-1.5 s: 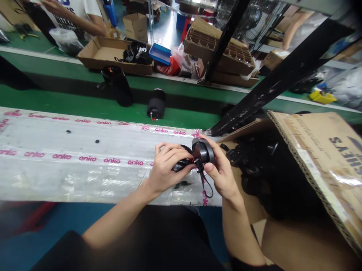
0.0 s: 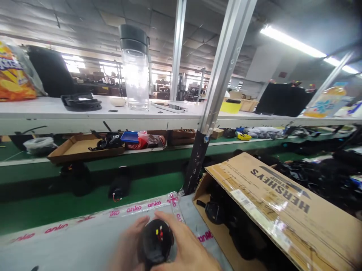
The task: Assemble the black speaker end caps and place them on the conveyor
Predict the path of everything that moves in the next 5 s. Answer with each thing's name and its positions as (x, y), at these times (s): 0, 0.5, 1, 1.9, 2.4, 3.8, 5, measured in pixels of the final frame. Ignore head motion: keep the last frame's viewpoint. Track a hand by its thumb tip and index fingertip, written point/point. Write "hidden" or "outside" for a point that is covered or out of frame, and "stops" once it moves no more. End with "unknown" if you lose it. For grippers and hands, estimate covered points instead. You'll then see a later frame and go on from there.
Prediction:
black cylindrical speaker body: (145, 247) (148, 249) (147, 250) (152, 243) (146, 255) outside (125, 172)
black end cap with strap: (157, 241) (156, 243) (151, 241) (153, 238) (148, 249) (133, 259) (124, 162)
black cylindrical speaker body: (119, 185) (119, 185) (119, 185) (119, 185) (119, 185) (119, 185) (104, 261)
left hand: (139, 257)/(141, 229) (139, 236)/(144, 227) (143, 238)/(146, 229) (136, 241)/(147, 237) (142, 237)/(155, 230) (135, 211)/(145, 207) outside/(91, 243)
right hand: outside/(152, 214) (162, 251)/(163, 220) (164, 240)/(165, 230) (166, 247)/(165, 236) (164, 249)/(165, 234) (172, 255)/(167, 230) (121, 179)/(130, 168)

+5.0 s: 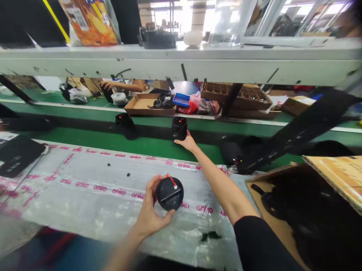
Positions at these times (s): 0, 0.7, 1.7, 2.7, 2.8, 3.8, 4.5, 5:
black cylindrical speaker body: (179, 132) (192, 144) stops
black end cap with strap: (179, 123) (176, 133) stops
black cylindrical speaker body: (170, 193) (208, 199) (204, 194) (205, 194) (205, 195) (210, 199) stops
black end cap with strap: (273, 202) (273, 202) (273, 202) (234, 210) (235, 211) (251, 197) (251, 195) (242, 195)
left hand: (175, 211)/(160, 178) (212, 224)/(203, 182) (216, 190)/(218, 188) (214, 179)/(212, 187) (215, 175)/(209, 181) (227, 193)/(230, 193) (228, 195)/(233, 194) (222, 190)/(222, 189)
right hand: (175, 137)/(182, 130) (216, 216)/(218, 185) (213, 208)/(219, 183) (250, 225)/(241, 208) (239, 216)/(242, 196) (263, 212)/(243, 175) (254, 208)/(247, 174) (242, 209)/(236, 173)

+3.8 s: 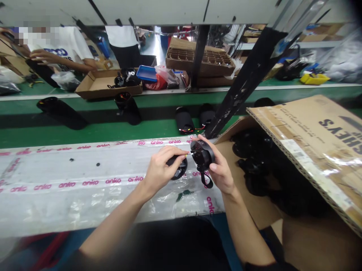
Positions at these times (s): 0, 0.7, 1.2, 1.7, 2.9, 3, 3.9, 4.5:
black end cap with strap: (202, 154) (202, 151) (195, 153) (182, 159) (175, 162) stops
left hand: (185, 156)/(189, 155) (187, 157)/(190, 155) (183, 155)/(182, 154) (179, 162)/(176, 156) (164, 157)/(174, 151) (163, 157)/(175, 150) (166, 152)/(177, 149) (169, 149)/(182, 150)
right hand: (209, 163)/(199, 137) (204, 161)/(200, 135) (194, 165)/(192, 137) (176, 175)/(181, 143) (186, 164)/(186, 156) (186, 165)/(185, 157) (186, 163)/(184, 156) (187, 162)/(188, 155)

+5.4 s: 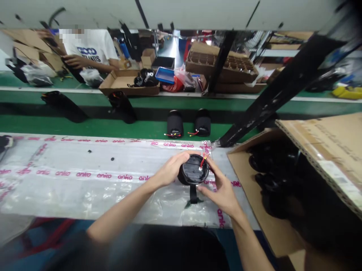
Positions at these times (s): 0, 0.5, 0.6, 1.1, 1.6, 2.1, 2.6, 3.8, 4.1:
black cylindrical speaker body: (189, 172) (184, 157) (187, 134) (172, 109) (168, 114) stops
black end cap with strap: (195, 169) (193, 147) (197, 121) (171, 100) (167, 102) stops
black cylindrical speaker body: (175, 123) (167, 122) (160, 120) (162, 164) (179, 166) (188, 169) stops
left hand: (189, 152)/(200, 154) (175, 126)/(162, 113) (165, 122)/(156, 109) (164, 174)/(165, 144) (187, 178)/(169, 152) (189, 177)/(180, 156) (188, 174)/(184, 152) (187, 155)/(184, 159) (192, 153)/(190, 158)
right hand: (196, 185)/(205, 157) (183, 168)/(189, 145) (183, 144)/(190, 126) (166, 118)/(175, 107) (197, 158)/(187, 143) (191, 175)/(195, 156) (197, 183)/(201, 176) (199, 159)/(198, 169) (198, 162)/(199, 168)

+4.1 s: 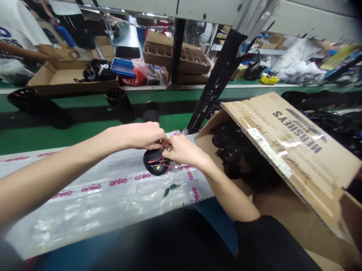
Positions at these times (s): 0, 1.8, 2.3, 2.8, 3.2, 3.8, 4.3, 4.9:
black cylindrical speaker body: (157, 160) (156, 158) (153, 158) (152, 158) (150, 159) (150, 160) (144, 163) (152, 160)
black end cap with strap: (228, 155) (185, 149) (179, 146) (172, 150) (167, 150) (165, 151) (148, 158) (153, 156)
left hand: (159, 145)/(159, 151) (168, 151)/(168, 152) (169, 153)/(169, 153) (167, 152)/(170, 153) (165, 152)/(168, 153) (167, 153)/(166, 152) (140, 156)/(145, 148) (141, 154)/(147, 150)
right hand: (166, 152)/(168, 157) (197, 152)/(185, 136) (185, 157)/(184, 132) (179, 164)/(176, 133) (178, 165)/(175, 134) (176, 163)/(173, 134) (150, 176)/(159, 136) (166, 155)/(168, 147)

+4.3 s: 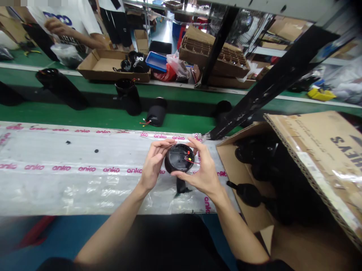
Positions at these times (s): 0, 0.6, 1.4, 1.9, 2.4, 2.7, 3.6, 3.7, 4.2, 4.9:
black cylindrical speaker body: (175, 162) (182, 160) (179, 164) (179, 162) (181, 161) (181, 161) (168, 100) (169, 101) (159, 101) (159, 101)
black end cap with strap: (181, 158) (185, 156) (182, 160) (183, 158) (184, 157) (185, 156) (169, 89) (169, 90) (158, 87) (158, 87)
black cylindrical speaker body: (157, 111) (157, 111) (157, 111) (157, 111) (157, 111) (157, 111) (131, 121) (132, 149) (149, 154) (165, 156)
left hand: (165, 152)/(170, 145) (166, 150)/(171, 147) (172, 148)/(179, 147) (172, 146)/(184, 148) (173, 146)/(185, 148) (173, 148)/(186, 148) (135, 126)/(128, 101) (141, 155)/(141, 128) (166, 168)/(150, 142) (166, 163)/(161, 143)
right hand: (170, 174)/(187, 136) (189, 157)/(191, 149) (190, 158)/(189, 148) (182, 177)/(191, 153) (179, 175)/(188, 149) (180, 177)/(189, 149) (162, 113)/(170, 100) (162, 112)/(170, 100) (168, 167)/(165, 137) (169, 163)/(174, 146)

